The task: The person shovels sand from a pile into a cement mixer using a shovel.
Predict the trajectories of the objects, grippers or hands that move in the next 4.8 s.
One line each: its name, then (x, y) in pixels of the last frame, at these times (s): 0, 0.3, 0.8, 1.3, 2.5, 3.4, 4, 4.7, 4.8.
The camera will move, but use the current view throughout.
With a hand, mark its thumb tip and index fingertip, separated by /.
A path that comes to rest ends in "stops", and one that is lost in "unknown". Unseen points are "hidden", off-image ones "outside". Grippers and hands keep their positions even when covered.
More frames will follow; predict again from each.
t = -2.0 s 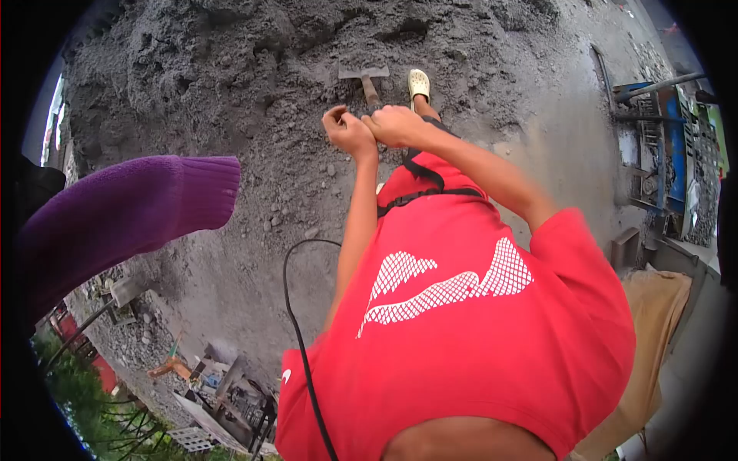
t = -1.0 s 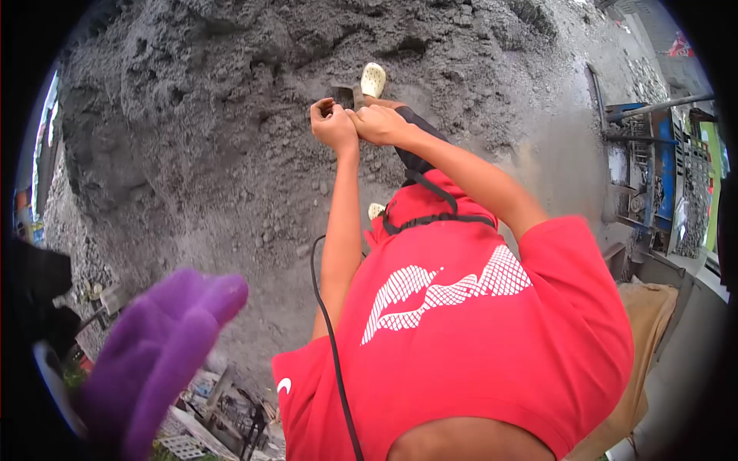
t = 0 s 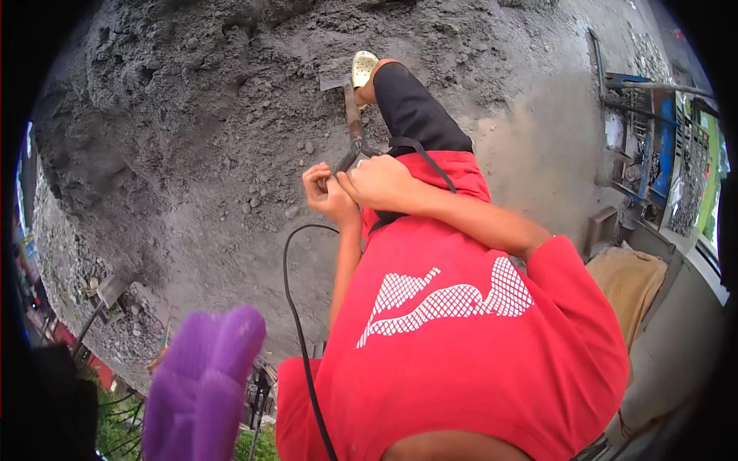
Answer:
metal shovel with D-handle: (353, 119) (362, 112) (364, 120) (381, 131) (438, 91) (503, 138) (398, 137) (377, 401) (384, 406)
left hand: (331, 179)/(330, 176) (350, 168)/(352, 163) (343, 171)/(338, 162) (375, 168)/(372, 162) (477, 129)/(469, 130) (482, 125)/(482, 129) (405, 130)/(408, 132) (368, 429)/(365, 422) (377, 427)/(373, 419)
right hand: (350, 184)/(359, 181) (366, 171)/(377, 173) (358, 172)/(377, 174) (387, 175)/(388, 171) (502, 130)/(506, 131) (581, 163)/(583, 165) (523, 123)/(522, 123) (395, 355)/(388, 361) (398, 354)/(392, 361)

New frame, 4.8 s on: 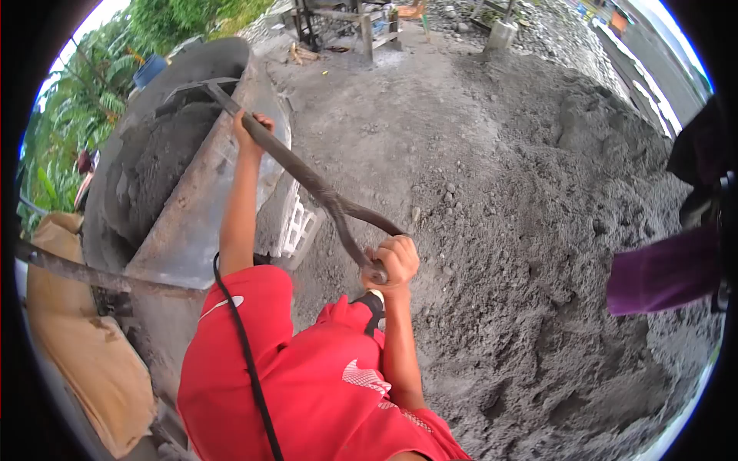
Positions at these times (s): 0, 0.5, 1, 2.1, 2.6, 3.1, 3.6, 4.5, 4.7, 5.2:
metal shovel with D-handle: (283, 156) (419, 276) outside (477, 435) (470, 431) (473, 425) (494, 415) (476, 379) (467, 372) (430, 389)
left hand: (239, 106)/(251, 113) (410, 210)/(406, 218) (440, 439)/(435, 438) (485, 397)/(482, 402) (464, 410)/(467, 415) (467, 410)/(468, 412) (483, 394)/(485, 399) (465, 352)/(469, 350) (450, 342)/(451, 339) (400, 370)/(397, 368)
right hand: (370, 257)/(377, 251) (463, 355)/(460, 353) outside (454, 418)/(460, 418) (425, 420)/(434, 420) (439, 417)/(443, 418) (460, 401)/(460, 404) (446, 351)/(447, 354) (427, 337)/(431, 340) (376, 377)/(378, 379)

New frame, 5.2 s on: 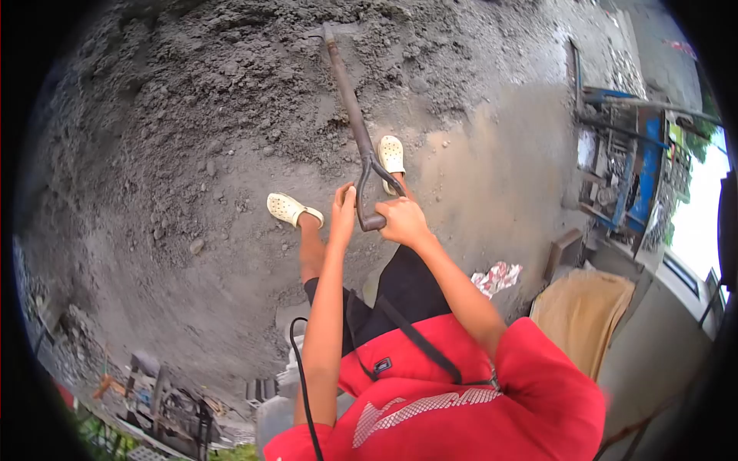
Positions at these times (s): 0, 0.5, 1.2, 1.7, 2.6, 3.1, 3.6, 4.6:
metal shovel with D-handle: (353, 113) (436, 144) (424, 150) (227, 437) (281, 450) (348, 304) hidden (198, 55)
left hand: (352, 188)/(352, 184) (424, 125)/(427, 132) (430, 141)/(430, 147) (193, 446)/(202, 445) (269, 455)/(277, 453) (287, 225)/(294, 231) outside (203, 213)/(191, 189)
right hand: (386, 222)/(386, 217) (518, 275)/(514, 266) (536, 231)/(539, 231) (373, 316)/(377, 309) (264, 396)/(274, 393) (572, 411)/(577, 401) unknown

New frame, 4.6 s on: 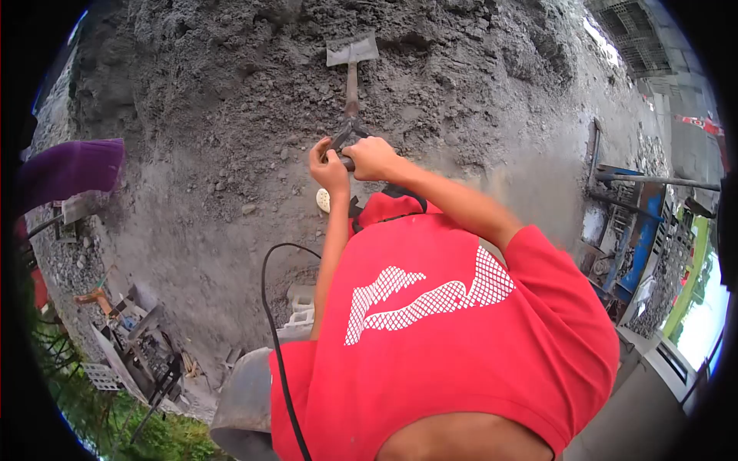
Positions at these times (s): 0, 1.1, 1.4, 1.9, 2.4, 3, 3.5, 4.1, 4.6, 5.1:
metal shovel with D-handle: (352, 92) (322, 58) (274, 74) (286, 143) (306, 99) (297, 115) (312, 88) (310, 122) (384, 133) (416, 137)
left hand: (329, 148)/(327, 137) (279, 88)/(278, 83) (256, 56)/(257, 55) (276, 162)/(277, 153) (272, 112)/(273, 109) (250, 142)/(254, 141) (276, 104)/(282, 101) (276, 169)/(276, 170) (407, 197)/(403, 198) (407, 153)/(411, 156)
right hand: (360, 169)/(356, 162) (301, 107)/(308, 99) (275, 80)/(281, 72) (299, 190)/(302, 179) (287, 139)/(294, 132) (255, 166)/(259, 159) (287, 129)/(295, 126) (286, 193)/(293, 184) (427, 209)/(425, 203) (458, 206)/(456, 200)

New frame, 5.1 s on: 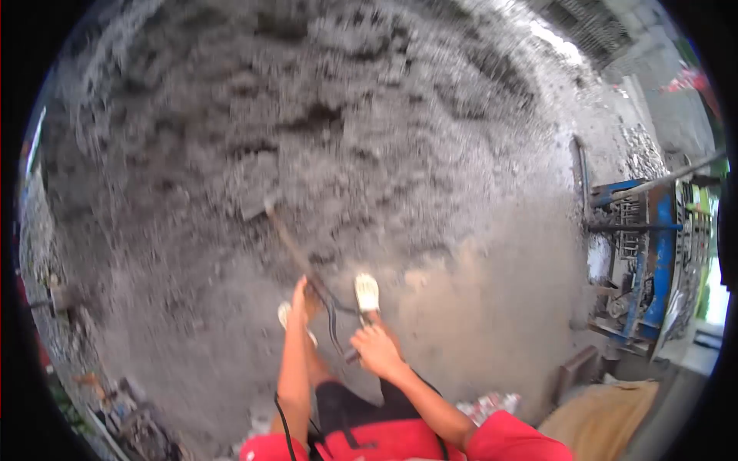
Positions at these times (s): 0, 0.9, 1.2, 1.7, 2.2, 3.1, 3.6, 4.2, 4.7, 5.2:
metal shovel with D-handle: (300, 259) (364, 321) (313, 323) outside outside (252, 425) outside outside (198, 74) (259, 210)
left hand: (303, 276)/(314, 277) (378, 319)/(380, 322) (322, 320)/(325, 322) outside outside (239, 286)/(241, 296) (280, 70)/(272, 90) (220, 268)/(234, 256) (132, 259)/(133, 221) (94, 344)/(79, 320)
right hand: (362, 353)/(357, 345) (473, 389)/(473, 390) (457, 354)/(454, 361) (173, 407)/(174, 403) outside unknown

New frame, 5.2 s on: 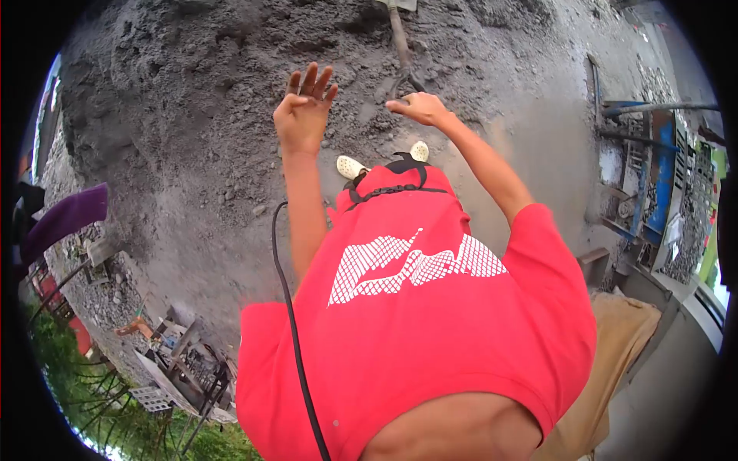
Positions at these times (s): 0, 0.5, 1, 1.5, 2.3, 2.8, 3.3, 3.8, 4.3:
metal shovel with D-handle: (400, 46) (412, 115) (438, 104) (429, 26) (372, 45) (381, 31) outside (390, 7) (390, 20)
left hand: (298, 99)/(299, 74) (404, 126)/(425, 136) (413, 100)/(440, 107) (345, 53)/(348, 59) (310, 55)/(312, 49) (319, 43)/(323, 39) (390, 2)/outside (348, 20)/(349, 12) (363, 37)/(364, 34)
right hand: (390, 107)/(410, 110) (418, 174)/(415, 159) (421, 158)/(417, 141) (392, 56)/(396, 48) (331, 81)/(334, 72) (331, 75)/(338, 68) (399, 30)/(406, 29) (365, 51)/(369, 44) (371, 58)/(374, 56)

